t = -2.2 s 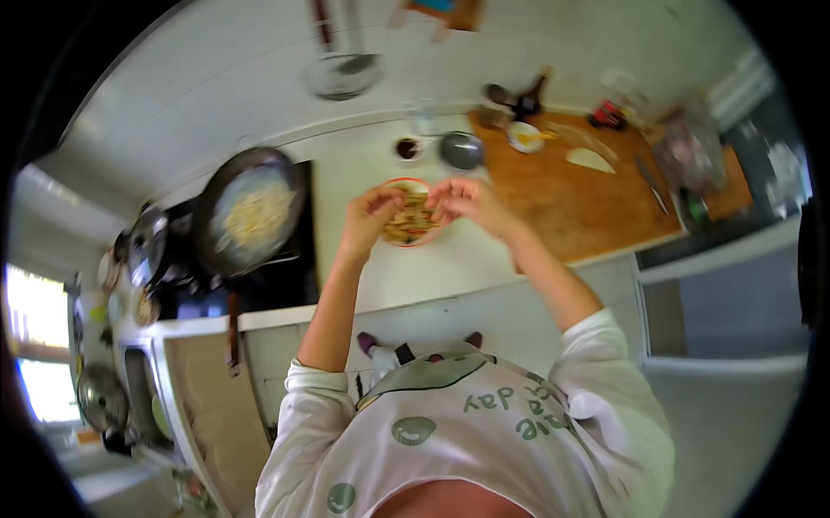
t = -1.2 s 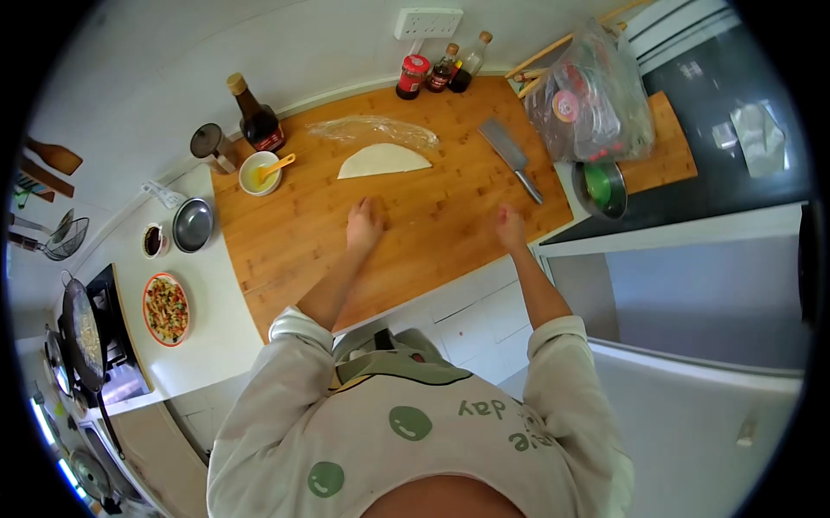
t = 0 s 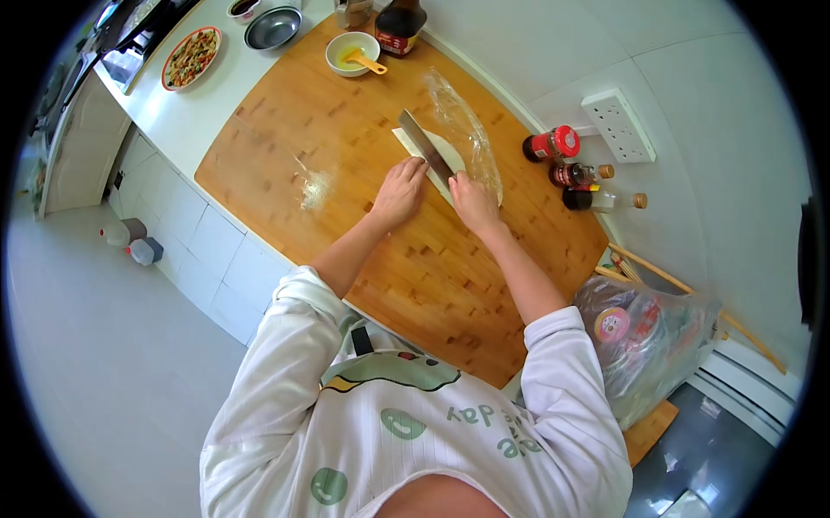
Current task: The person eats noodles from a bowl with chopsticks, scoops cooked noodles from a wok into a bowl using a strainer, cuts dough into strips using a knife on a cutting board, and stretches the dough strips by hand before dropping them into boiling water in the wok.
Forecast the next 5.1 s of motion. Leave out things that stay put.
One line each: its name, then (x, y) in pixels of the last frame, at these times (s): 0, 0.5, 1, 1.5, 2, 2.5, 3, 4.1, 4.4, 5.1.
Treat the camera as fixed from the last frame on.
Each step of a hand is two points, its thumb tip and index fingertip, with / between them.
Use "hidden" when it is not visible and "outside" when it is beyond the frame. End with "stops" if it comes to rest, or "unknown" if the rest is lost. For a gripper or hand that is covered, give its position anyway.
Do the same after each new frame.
steel cleaver knife: (428, 148) (425, 150) (422, 149) (410, 169) (450, 181) (455, 192) (455, 208) (519, 292) stops
long dough strip: hidden hidden (414, 158) (414, 158) (414, 175) (418, 176) (421, 177) (433, 185) (429, 182) (389, 247)
left hand: (418, 187)/(426, 165) (417, 187)/(426, 165) (419, 187)/(427, 167) (414, 195)/(423, 176) (435, 221)/(445, 200) (440, 219)/(451, 201) (439, 221)/(450, 204) (388, 145)/(389, 142) (381, 154)/(382, 148) (162, 96)/(167, 88)
right hand: (450, 180)/(459, 186) (448, 180)/(457, 186) (447, 179)/(456, 187) (442, 192)/(450, 192) (478, 216)/(487, 217) (484, 225)/(492, 227) (479, 231)/(487, 231) (460, 236)/(472, 234) (463, 218)/(468, 218) (594, 335)/(596, 332)

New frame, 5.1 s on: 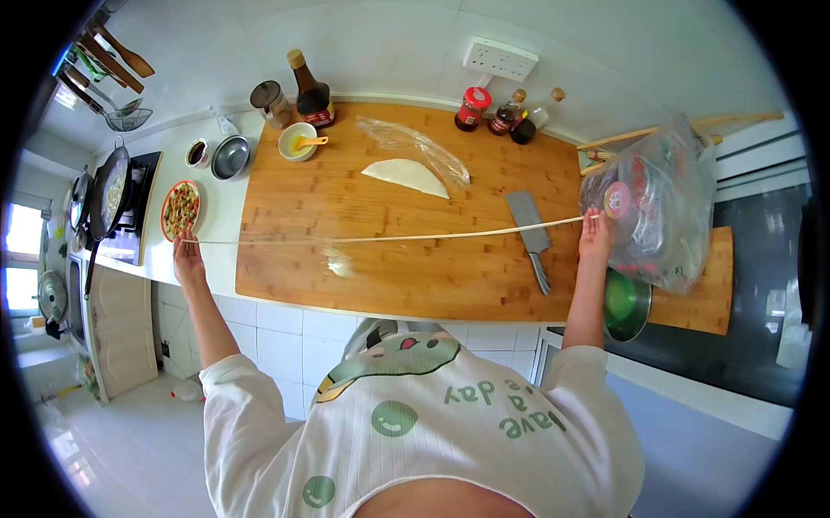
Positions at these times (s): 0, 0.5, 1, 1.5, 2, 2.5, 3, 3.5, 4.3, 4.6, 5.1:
long dough strip: (396, 238) (426, 268) (434, 288) (334, 168) (133, 275) (84, 227) (56, 186) (40, 178) (50, 167) (42, 190) (48, 189)
left hand: (181, 238)/(181, 231) (430, 200)/(435, 195) (462, 193)/(454, 190) unknown
right hand: (599, 212)/(600, 210) (448, 192)/(450, 171) (434, 215)/(432, 190) (385, 228)/(397, 218) (321, 152)/(318, 149) unknown

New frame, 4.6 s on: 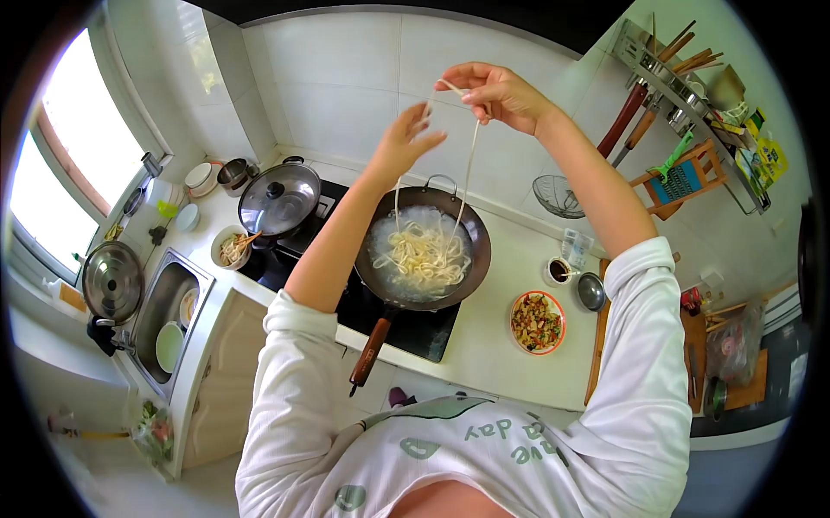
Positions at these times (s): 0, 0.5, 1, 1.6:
long dough strip: (469, 158) (473, 173) (457, 206) (436, 185)
left hand: (435, 125)/(428, 110) (446, 144)/(444, 126) (447, 163)/(449, 169) (427, 139)/(433, 143)
right hand: (466, 97)/(447, 78) (473, 138)/(441, 112) (465, 151)/(449, 137) (454, 148)/(449, 140)

